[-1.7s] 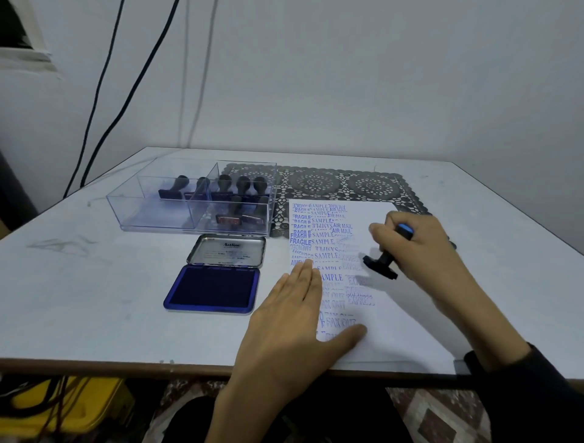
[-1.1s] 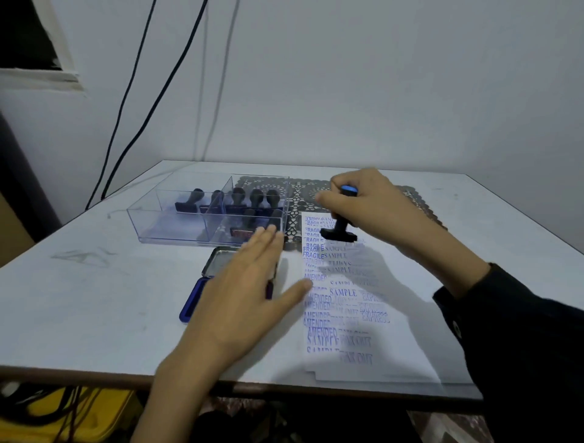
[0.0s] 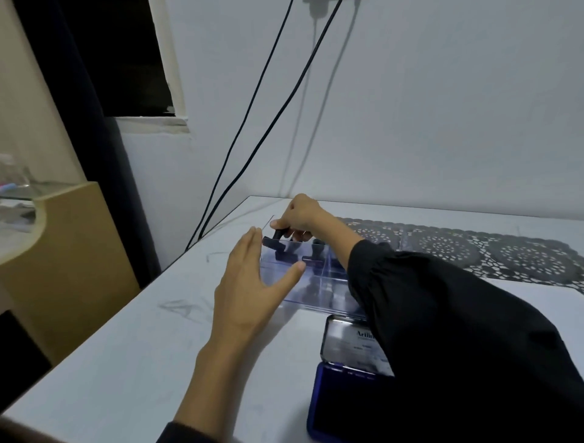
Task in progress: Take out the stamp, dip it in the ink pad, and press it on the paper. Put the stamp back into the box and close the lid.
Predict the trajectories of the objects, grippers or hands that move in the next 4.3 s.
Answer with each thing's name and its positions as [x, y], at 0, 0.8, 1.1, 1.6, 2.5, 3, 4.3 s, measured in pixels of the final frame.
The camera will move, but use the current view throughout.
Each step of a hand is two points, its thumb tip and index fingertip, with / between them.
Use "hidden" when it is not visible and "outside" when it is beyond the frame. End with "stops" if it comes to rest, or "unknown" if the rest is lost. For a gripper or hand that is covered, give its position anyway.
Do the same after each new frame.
black rubber stamp with blue top: [277, 236] [303, 248] stops
Artline ink pad tin: [349, 379] [349, 379] [349, 379] [349, 379] [378, 389] [381, 401] [365, 359]
left hand: [304, 262]/[258, 219] [300, 263]/[259, 220] [302, 263]/[261, 224] [307, 310]/[310, 291] [317, 339]/[329, 307] [352, 367]/[342, 340] [285, 362]/[264, 304]
right hand: [270, 224]/[283, 229] [271, 227]/[278, 214] [315, 180]/[321, 177] [427, 334]/[426, 344] [426, 336]/[425, 315] [436, 408]/[422, 393] [385, 394]/[360, 320]

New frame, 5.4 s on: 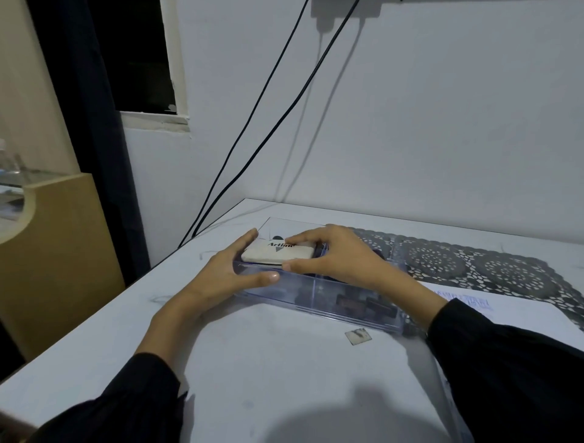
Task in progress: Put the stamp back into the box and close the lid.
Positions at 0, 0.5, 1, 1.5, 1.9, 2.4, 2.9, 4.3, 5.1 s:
Artline ink pad tin: [276, 252] [277, 254] [267, 265] [280, 280] [237, 387] stops
clear plastic stamp box with lid: [318, 285] [318, 285] [318, 285] [318, 285] [318, 285] [321, 281] [319, 276] [295, 364] [293, 368]
left hand: [278, 279]/[259, 230] [278, 279]/[260, 229] [279, 282]/[261, 228] [278, 279]/[260, 228] [277, 279]/[261, 229] [275, 265]/[265, 227] [273, 260]/[260, 216] [239, 268]/[243, 248] [265, 264]/[268, 226]
right hand: [284, 264]/[284, 239] [284, 263]/[291, 250] [282, 260]/[277, 254] [285, 263]/[277, 263] [337, 228]/[333, 219] [380, 261]/[385, 232] [396, 260]/[400, 223] [405, 292]/[400, 255] [373, 303]/[379, 240]

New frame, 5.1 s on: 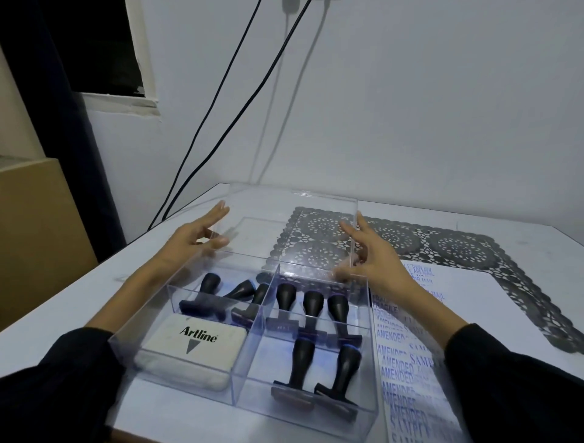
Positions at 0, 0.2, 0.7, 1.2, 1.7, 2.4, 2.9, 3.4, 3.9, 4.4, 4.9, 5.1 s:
clear plastic stamp box with lid: [254, 336] [253, 333] [254, 336] [254, 335] [253, 340] [252, 340] [252, 342] [254, 343] [252, 343] [287, 235] [297, 235] [297, 235]
left hand: [229, 243]/[232, 207] [222, 219]/[219, 188] [201, 248]/[206, 209] [166, 306]/[193, 246] [178, 315]/[191, 248] [164, 322]/[189, 252] [157, 322]/[187, 252] [167, 329]/[192, 263] [165, 326]/[186, 272] [223, 208]/[234, 185] [251, 223]/[256, 201] [250, 222]/[254, 201]
right hand: [327, 276]/[337, 219] [322, 255]/[333, 198] [342, 304]/[347, 237] [338, 360]/[343, 281] [331, 366]/[341, 268] [303, 347]/[340, 270] [305, 332]/[342, 268] [308, 336]/[337, 271] [327, 339]/[332, 288] [347, 229]/[350, 192] [339, 237]/[345, 209] [339, 238]/[345, 211]

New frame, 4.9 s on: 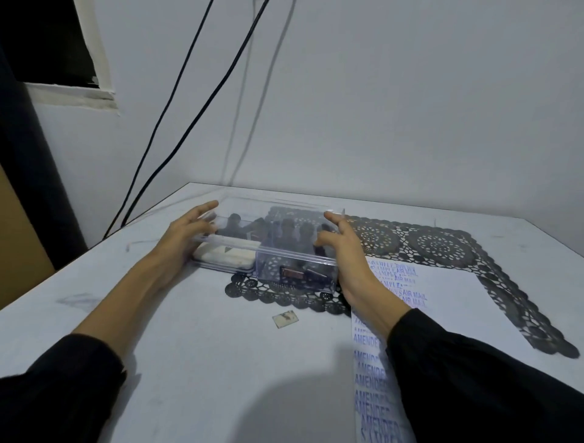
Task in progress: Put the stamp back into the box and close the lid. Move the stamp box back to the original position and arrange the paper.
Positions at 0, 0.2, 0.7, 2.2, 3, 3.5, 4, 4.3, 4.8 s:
clear plastic stamp box with lid: [266, 243] [266, 243] [266, 244] [284, 248] stops
stamped white paper sheets: [438, 311] [438, 311] [438, 311] [485, 393] [465, 383] [450, 370] [431, 339] [424, 334] [429, 335]
left hand: [218, 229]/[225, 204] [217, 228]/[222, 203] [221, 229]/[222, 212] outside/[455, 389] outside/[406, 369] outside/[397, 358] outside/[387, 363] [385, 428]/[375, 357] [374, 437]/[353, 339]

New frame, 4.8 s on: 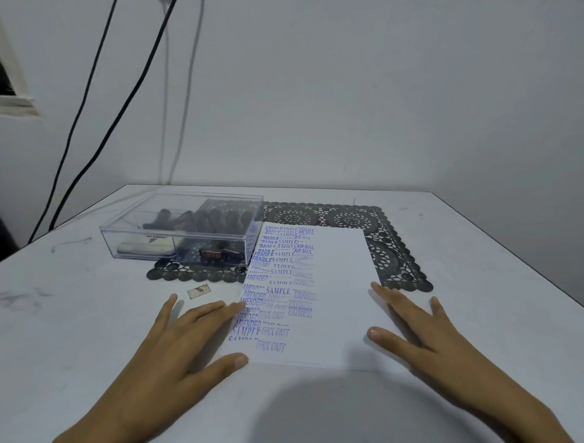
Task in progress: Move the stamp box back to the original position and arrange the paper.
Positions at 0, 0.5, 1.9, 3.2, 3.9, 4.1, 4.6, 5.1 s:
stamped white paper sheets: [312, 287] [313, 287] [309, 286] [313, 275] stops
left hand: [240, 357]/[240, 294] [243, 356]/[249, 303] [231, 267]/[225, 225] [257, 336]/[261, 310] [258, 336]/[258, 290] [258, 337]/[260, 291] [268, 332]/[268, 278] [281, 325]/[285, 286]

